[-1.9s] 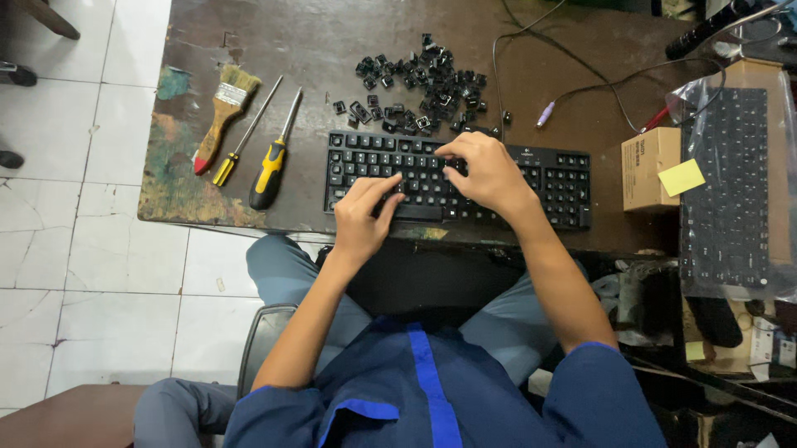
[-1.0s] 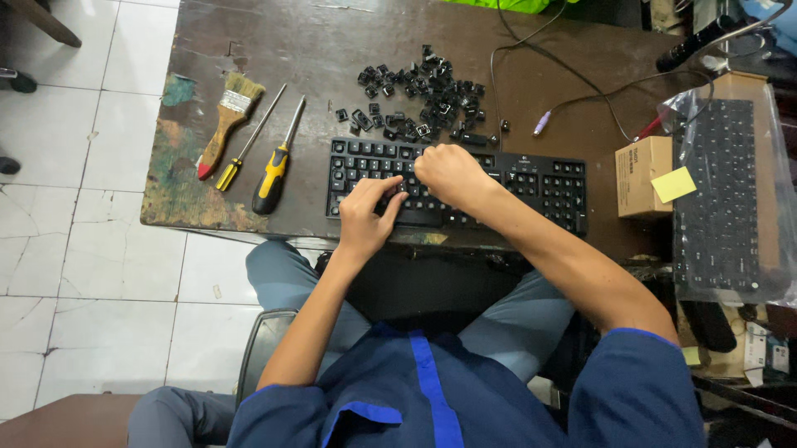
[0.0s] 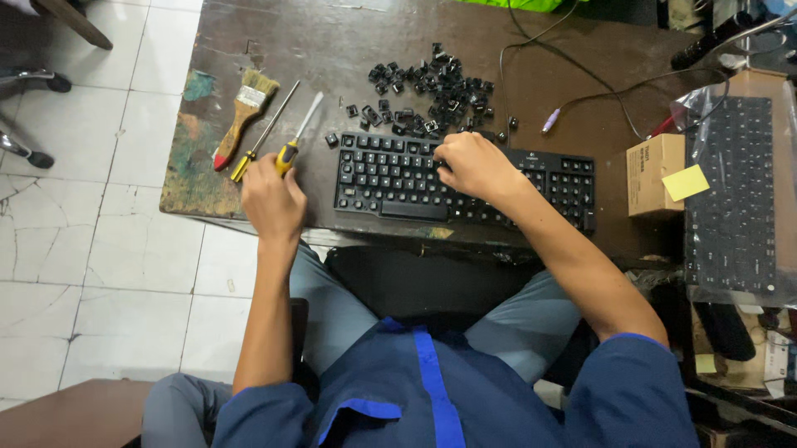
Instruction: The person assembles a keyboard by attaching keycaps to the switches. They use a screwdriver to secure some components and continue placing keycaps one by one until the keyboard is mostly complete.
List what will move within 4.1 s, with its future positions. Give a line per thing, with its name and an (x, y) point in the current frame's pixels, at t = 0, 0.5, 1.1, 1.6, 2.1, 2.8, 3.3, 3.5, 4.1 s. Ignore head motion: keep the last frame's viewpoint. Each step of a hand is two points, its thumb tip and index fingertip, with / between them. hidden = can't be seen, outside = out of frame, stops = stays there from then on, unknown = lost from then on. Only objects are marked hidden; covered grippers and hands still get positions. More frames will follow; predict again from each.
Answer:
yellow and black flathead screwdriver: (286, 156) (398, 219) (404, 228) (407, 232) (407, 221) (409, 230) (411, 231) (411, 235) (400, 224)
left hand: (292, 172)/(276, 158) (398, 237)/(399, 215) (405, 244)/(409, 225) (410, 249)/(413, 231) (408, 239)/(414, 218) (413, 248)/(415, 230) (412, 248)/(418, 230) (414, 254)/(419, 235) (404, 249)/(410, 222)

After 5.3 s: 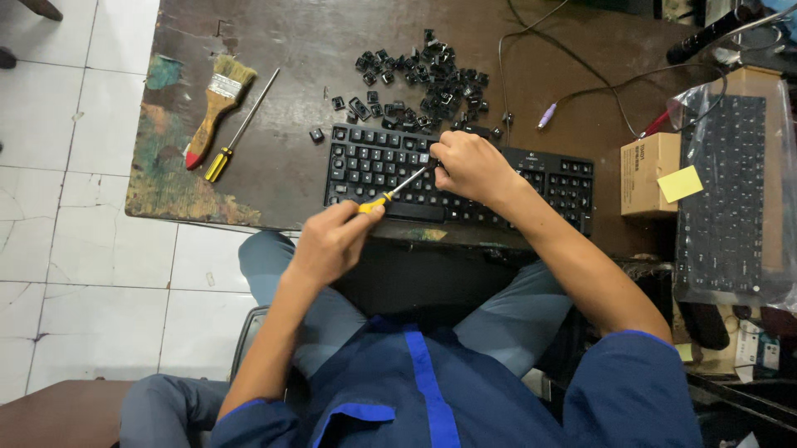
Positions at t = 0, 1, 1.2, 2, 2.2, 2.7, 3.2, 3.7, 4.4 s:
yellow and black flathead screwdriver: (372, 205) (374, 205) (375, 209) (276, 158) stops
left hand: (366, 223)/(379, 218) (370, 223)/(382, 213) (367, 228)/(379, 219) (279, 175)/(267, 155) (314, 148)/(310, 129) (412, 162)/(421, 147) (431, 168)/(432, 171) (432, 165)/(429, 172) (423, 170)/(432, 158)
right hand: (440, 171)/(442, 158) (443, 170)/(443, 159) (443, 171)/(445, 159) (472, 168)/(467, 166) (471, 162)/(466, 156) (483, 162)/(468, 162) (479, 169)/(470, 180) (471, 176)/(465, 176) (442, 189)/(444, 185)

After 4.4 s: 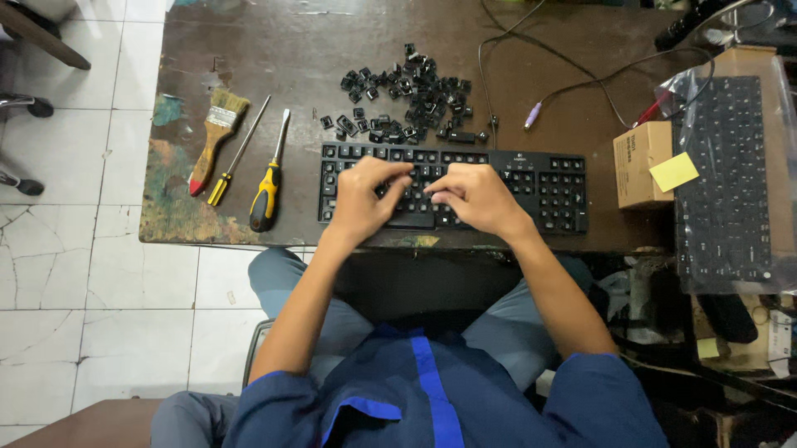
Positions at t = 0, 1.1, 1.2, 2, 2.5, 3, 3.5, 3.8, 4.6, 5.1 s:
black wired keyboard: (452, 188) (452, 188) (452, 188) (452, 188) (453, 187) (440, 189) (439, 193) (436, 191) (427, 188) (427, 196)
left hand: (408, 179)/(414, 167) (407, 179)/(412, 169) (407, 178)/(411, 165) (302, 185)/(306, 194) (366, 235)/(320, 186) (347, 231)/(308, 191) (350, 220)/(318, 188) (343, 217)/(317, 191) (334, 195)/(312, 173) (360, 168)/(347, 137)
right hand: (429, 196)/(432, 192) (423, 175)/(421, 165) (422, 176)/(421, 167) (556, 165)/(545, 161) (594, 200)/(585, 200) (578, 200)/(586, 187) (568, 167)/(572, 153) (563, 189)/(567, 175) (495, 133)/(494, 120) (495, 129)/(496, 132)

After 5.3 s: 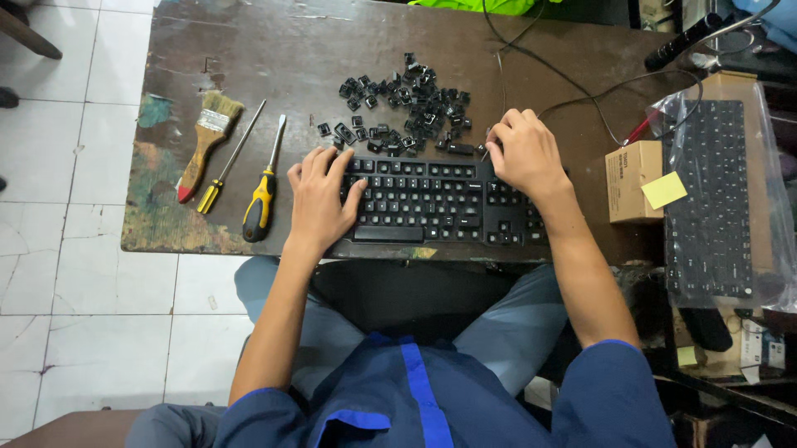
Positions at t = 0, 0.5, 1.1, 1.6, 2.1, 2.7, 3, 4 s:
left hand: (363, 184)/(352, 153) (377, 163)/(374, 144) (342, 170)/(342, 159) (351, 144)/(348, 136) (365, 145)/(368, 137) (352, 196)/(347, 174) (324, 232)/(326, 220) (312, 230)/(316, 223)
right hand: (489, 145)/(497, 145) (445, 152)/(446, 138) (459, 172)/(458, 144) (446, 164)/(449, 153) (420, 148)/(420, 140) (374, 177)/(367, 156) (337, 231)/(334, 216) (328, 233)/(323, 224)

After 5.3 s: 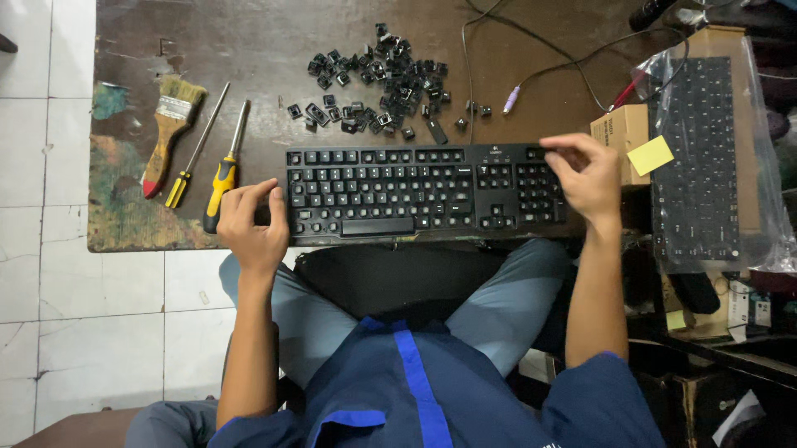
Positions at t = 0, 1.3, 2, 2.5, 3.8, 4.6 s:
small black keycap: hidden (328, 89) (355, 166) (365, 173) (364, 189) (363, 188)
left hand: (275, 188)/(276, 182) (327, 92)/(334, 84) (357, 176)/(350, 163) (367, 185)/(361, 169) (359, 192)/(356, 195) (357, 191)/(356, 191)
right hand: (546, 156)/(543, 142) (432, 85)/(423, 81) (363, 169)/(358, 156) (371, 173)/(370, 161) (372, 190)/(368, 186) (368, 186)/(363, 184)

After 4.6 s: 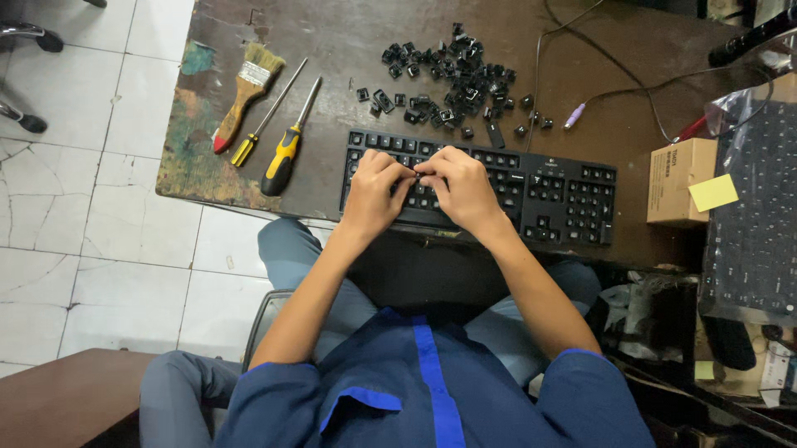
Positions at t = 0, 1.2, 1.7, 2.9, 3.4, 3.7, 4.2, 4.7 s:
small black keycap: hidden hidden hidden (392, 69) (408, 81) (449, 134) (445, 163) (435, 176)
left hand: (410, 178)/(410, 177) (413, 179)/(416, 172) (415, 176)/(412, 180) (389, 63)/(386, 67) (403, 76)/(403, 81) (441, 136)/(448, 134) (438, 167)/(445, 161) (427, 181)/(434, 171)
right hand: (423, 174)/(419, 171) (427, 179)/(422, 169) (426, 178)/(423, 174) (466, 152)/(463, 146) (475, 140)/(476, 127) (453, 144)/(454, 128) (450, 171)/(449, 154) (441, 180)/(440, 172)

